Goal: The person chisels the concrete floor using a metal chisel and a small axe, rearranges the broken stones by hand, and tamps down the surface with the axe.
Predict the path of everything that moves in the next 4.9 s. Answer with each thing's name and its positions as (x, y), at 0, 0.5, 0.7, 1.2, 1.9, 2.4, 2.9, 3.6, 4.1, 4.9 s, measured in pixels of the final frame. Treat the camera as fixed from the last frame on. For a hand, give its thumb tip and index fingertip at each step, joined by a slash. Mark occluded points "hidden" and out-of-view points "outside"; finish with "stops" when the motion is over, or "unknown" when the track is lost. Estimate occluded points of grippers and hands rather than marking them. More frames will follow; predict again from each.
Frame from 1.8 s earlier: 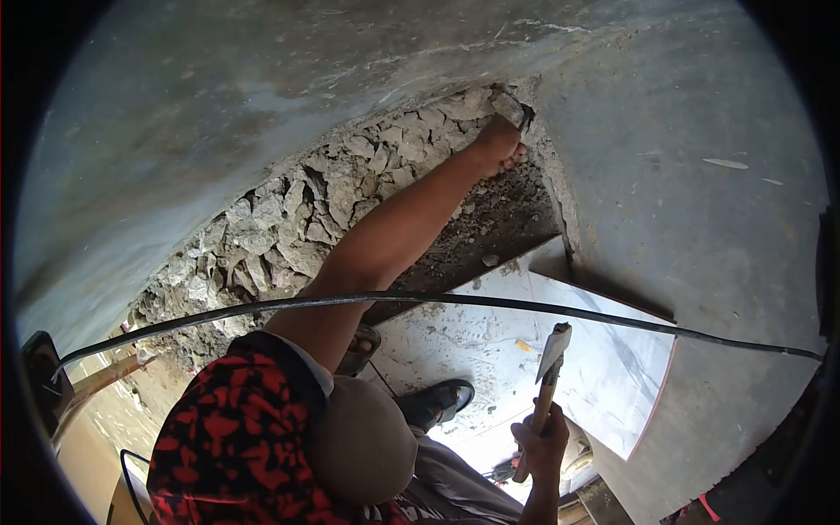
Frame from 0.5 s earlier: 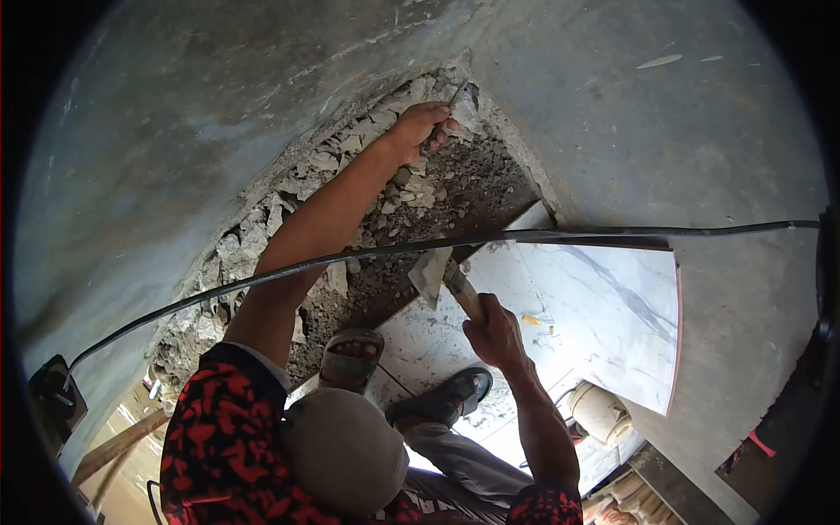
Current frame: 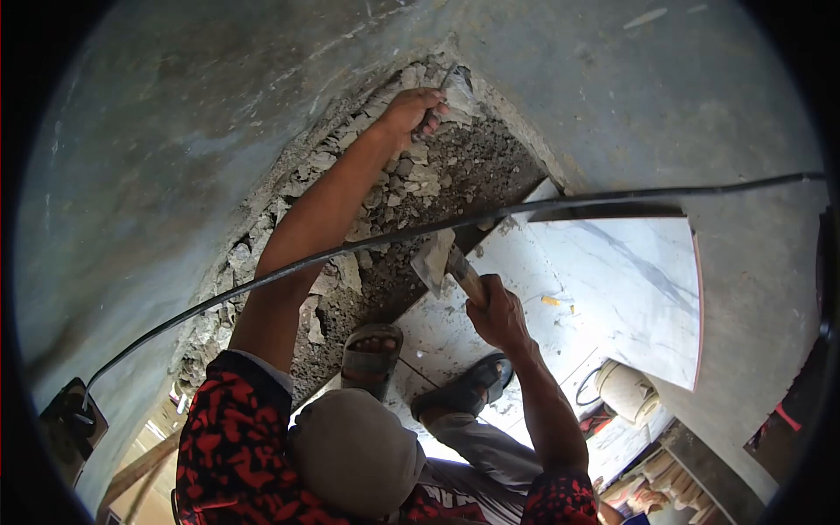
small axe with wooden handle: (461, 272) (453, 285) (448, 277) (437, 245) (442, 268) (483, 160) (451, 263) (462, 289) (468, 294) (477, 289)
metal chisel: (437, 96) (436, 96) (434, 92) (435, 97) (442, 99) (443, 100) (447, 114) (456, 104) (445, 102) (469, 126)
left hand: (436, 96)/(445, 97) (436, 91)/(445, 95) (435, 87)/(444, 94) (445, 86)/(448, 96) (450, 85)/(455, 95) (454, 84)/(458, 94) (453, 110)/(456, 123) (461, 89)/(465, 100) (445, 82)/(450, 96) (478, 124)/(478, 135)
right hand: (472, 301)/(482, 283) (470, 312)/(478, 291) (468, 292)/(474, 270) (464, 218)/(462, 199) (471, 228)/(463, 213) (514, 183)/(514, 169) (471, 278)/(479, 261) (473, 304)/(485, 289) (473, 309)/(485, 295) (486, 307)/(495, 296)

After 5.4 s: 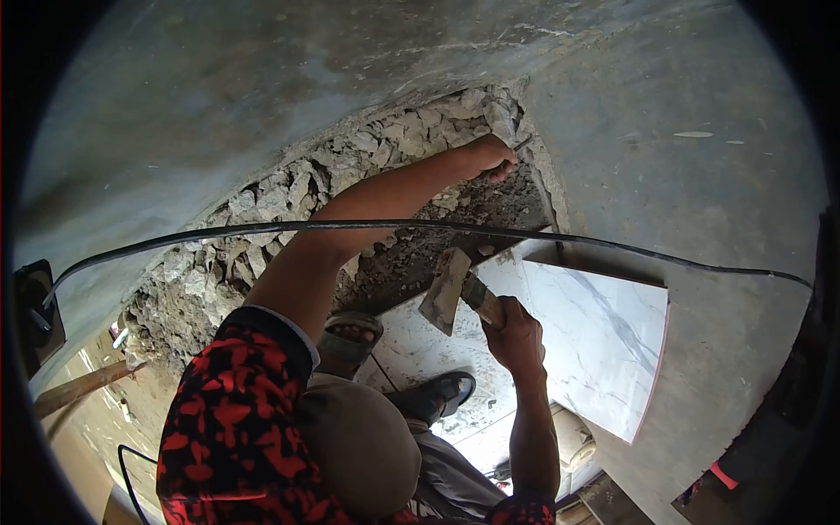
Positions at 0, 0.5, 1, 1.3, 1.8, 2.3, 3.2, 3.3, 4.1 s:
small axe with wooden handle: (479, 299) (448, 262) (447, 252) (499, 214) (454, 245) (405, 294) (505, 216) (450, 257) (482, 241)
right hand: (488, 321)/(498, 304) (482, 272)/(484, 260) (484, 264)/(480, 247) (520, 232)/(517, 221) (474, 263)/(473, 243) (440, 290)/(433, 270) (508, 240)/(517, 232) (480, 268)/(483, 254) (507, 262)/(509, 248)

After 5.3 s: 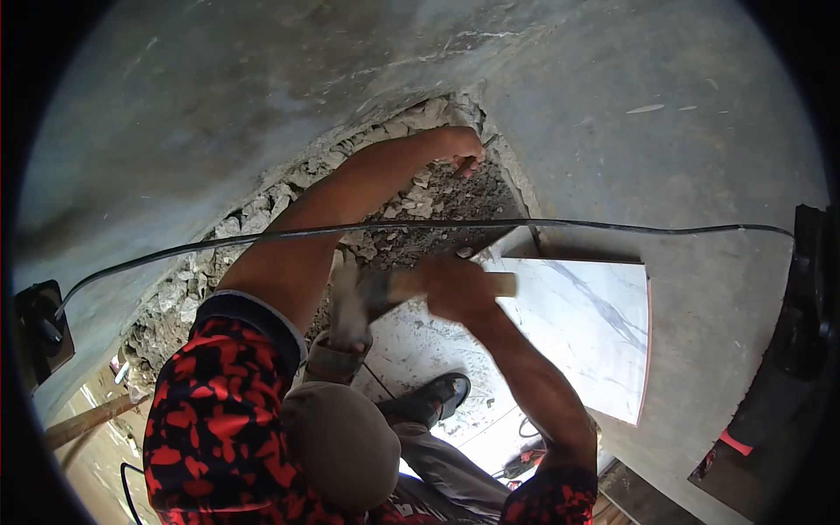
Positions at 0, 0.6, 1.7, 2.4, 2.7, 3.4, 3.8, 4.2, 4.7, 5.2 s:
small axe with wooden handle: (400, 285) (449, 237) (439, 240) (458, 263) (472, 333) (493, 371) (493, 367) (483, 383) stops
metal chisel: (472, 155) (470, 153) (471, 154) (478, 152) (457, 179) (395, 258) (352, 293) (259, 362) (237, 429) (263, 465)
pale concrete chunk: (462, 117) (462, 117) (462, 117) (462, 117) (462, 117) (462, 117) (462, 117) (462, 117) (470, 141) (431, 141)
left hand: (484, 153)/(479, 161) (483, 153)/(477, 162) (480, 149)/(474, 160) (478, 158)/(471, 165) (446, 176)/(436, 171) (395, 267)/(385, 273) (355, 303)/(342, 305) (260, 379)/(250, 376) (242, 441)/(239, 444) (271, 473)/(266, 472)
right hand: (437, 287)/(427, 270) (468, 254)/(475, 246) (464, 261)/(466, 245) (481, 288)/(484, 276) (499, 357)/(502, 347) (476, 387)/(491, 391) (480, 379)/(499, 369) (455, 172)/(479, 162) (453, 154)/(480, 139) (418, 145)/(439, 127)

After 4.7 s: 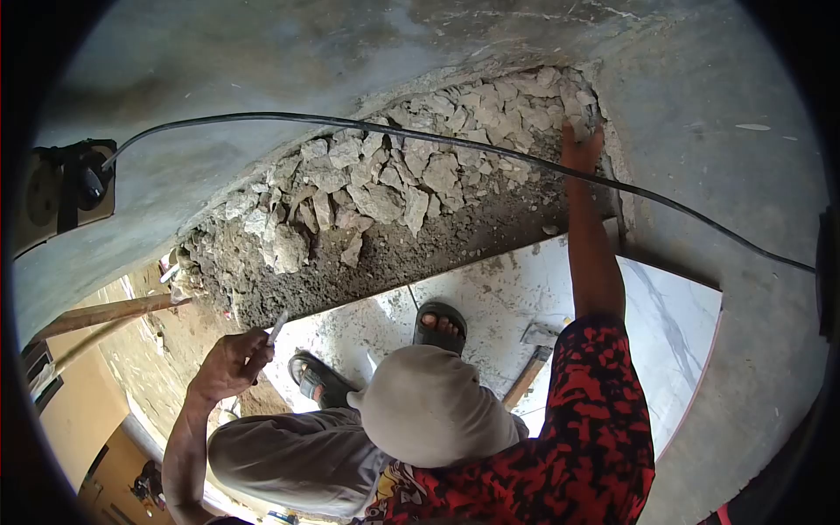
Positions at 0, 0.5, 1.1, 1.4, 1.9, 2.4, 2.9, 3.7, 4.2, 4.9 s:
metal chisel: (268, 341) (282, 385) (265, 372) (268, 367) (271, 371) (275, 384) (273, 362) (287, 353) (288, 369) (264, 400)
pale concrete chunk: (580, 115) (546, 97) (505, 133) (505, 133) (505, 133) (505, 133) (505, 133) (505, 133) (505, 133) hidden
flat gray concrete chunk: (574, 85) (574, 85) (547, 81) (545, 80) (533, 76) (520, 117) (382, 250) stops
left hand: (269, 355)/(264, 357) (287, 395)/(282, 393) (270, 380)/(264, 376) (273, 376)/(268, 371) (277, 382)/(270, 373) (276, 394)/(272, 383) (276, 376)/(270, 371) (291, 364)/(284, 359) (286, 378)/(285, 369) (263, 410)/(258, 401)
right hand: (560, 126)/(589, 119) (527, 107)/(552, 94) (527, 83)/(562, 77) (529, 92)/(563, 75) (532, 91)/(533, 69) (514, 135)/(529, 108) (564, 95)/(572, 83) (531, 104)/(532, 95) (519, 109)/(533, 103) (460, 193)/(475, 165)

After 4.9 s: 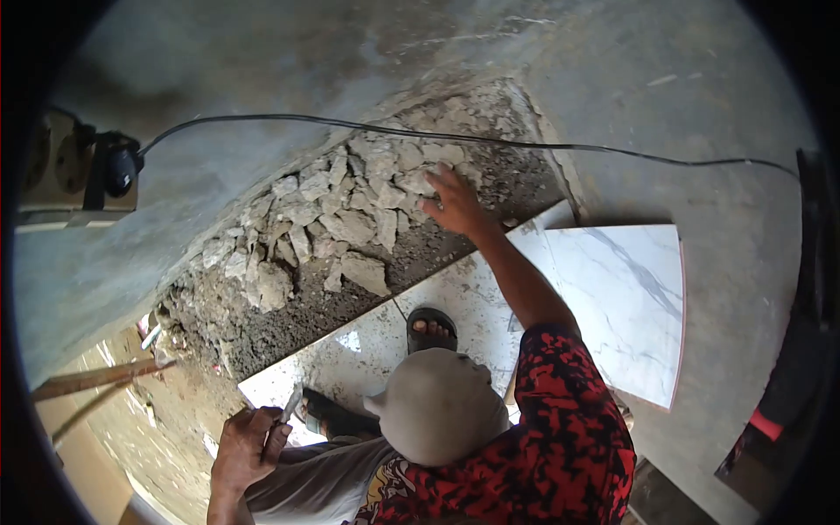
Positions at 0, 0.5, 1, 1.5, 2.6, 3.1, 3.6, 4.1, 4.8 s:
small axe with wooden handle: (524, 342) (525, 349) (530, 326) (549, 255) (573, 133) (579, 133) (588, 148) (553, 130) (577, 152)
metal chisel: (283, 417) (343, 308) (415, 256) (491, 177) (535, 126) (535, 122) (539, 121) (535, 124) (518, 139)
left hand: (285, 428)/(277, 419) (345, 312)/(342, 317) (418, 246)/(422, 248) (501, 162)/(504, 166) (532, 115)/(535, 118) (530, 111)/(534, 113) (532, 112)/(535, 116) (533, 109)/(542, 115) (519, 131)/(515, 136)
right hand: (426, 202)/(435, 175) (516, 339)/(542, 325) (516, 342)/(527, 331) (532, 272)/(536, 259) (565, 153)/(574, 144) (566, 152)/(575, 144) (559, 152)/(565, 151) (548, 147)/(558, 148) (562, 168)/(566, 174)

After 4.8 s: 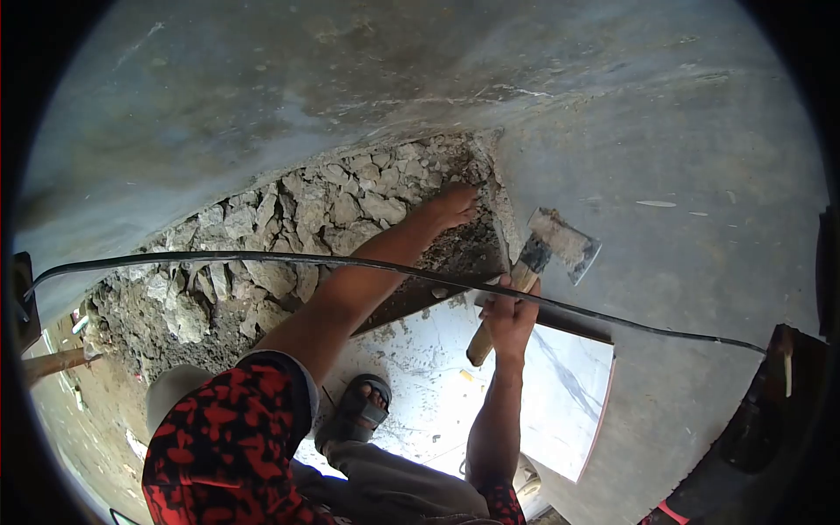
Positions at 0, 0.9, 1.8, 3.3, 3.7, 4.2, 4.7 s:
small axe with wooden handle: (526, 269) (502, 280) (513, 240) (499, 284) (496, 279) (524, 262) (507, 231)
metal chisel: (470, 203) (484, 221) (499, 199) hidden hidden (500, 194) (493, 195)
left hand: (473, 194)/(467, 200) (482, 200)/(485, 204) (505, 185)/(506, 193) (460, 186)/(455, 200) (472, 192)/(465, 203) (503, 176)/(507, 187) (502, 177)/(499, 189)
right hand: (505, 276)/(508, 280) (485, 288)/(491, 291) (493, 247)/(507, 248) (481, 291)/(481, 295) (476, 283)/(477, 285) (497, 260)/(506, 258) (494, 242)/(500, 244)

